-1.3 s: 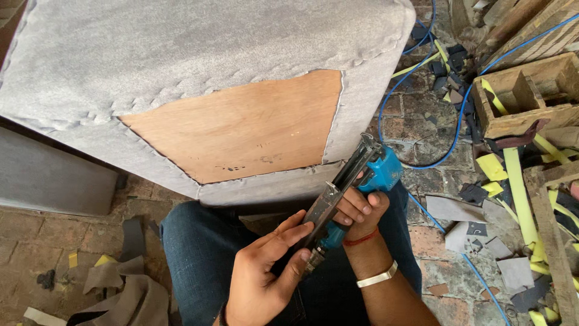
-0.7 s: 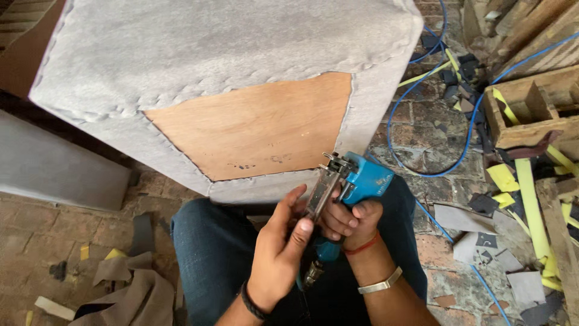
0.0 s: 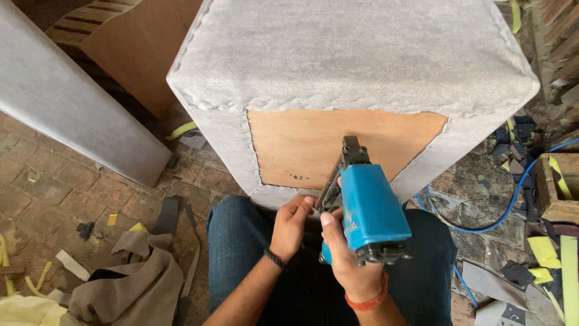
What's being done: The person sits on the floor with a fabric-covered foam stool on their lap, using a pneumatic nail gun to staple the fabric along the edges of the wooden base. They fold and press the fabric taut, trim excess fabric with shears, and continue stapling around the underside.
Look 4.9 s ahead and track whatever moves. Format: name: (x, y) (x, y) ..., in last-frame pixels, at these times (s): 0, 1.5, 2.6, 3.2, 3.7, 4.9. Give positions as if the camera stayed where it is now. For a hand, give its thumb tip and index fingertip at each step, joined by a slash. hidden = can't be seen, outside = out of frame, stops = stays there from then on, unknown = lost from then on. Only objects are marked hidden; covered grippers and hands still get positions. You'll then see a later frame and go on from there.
blue pneumatic staple gun: (365, 201) (343, 210) (355, 213) (346, 207) (348, 204) (340, 214)
left hand: (310, 198)/(320, 204) (303, 200)/(311, 207) (304, 206)/(312, 212) (291, 152)/(294, 125) (315, 88)/(307, 52) (312, 101)/(306, 63)
right hand: (324, 217)/(332, 206) (319, 221)/(327, 209) (323, 217)/(329, 221) (316, 214)/(325, 209) (317, 213)/(326, 211) (312, 225)/(323, 240)

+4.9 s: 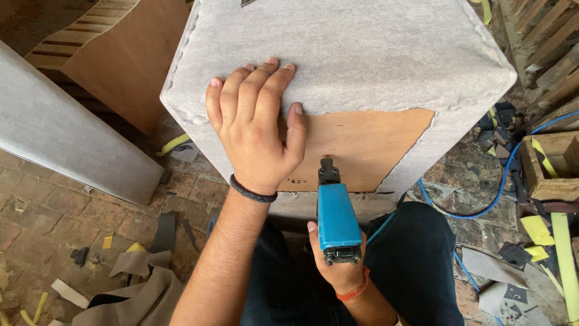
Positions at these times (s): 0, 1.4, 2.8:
blue pneumatic staple gun: (336, 212) (337, 210) (355, 188)
right hand: (309, 225)/(321, 239) (310, 222)/(320, 232) (321, 204)/(332, 188)

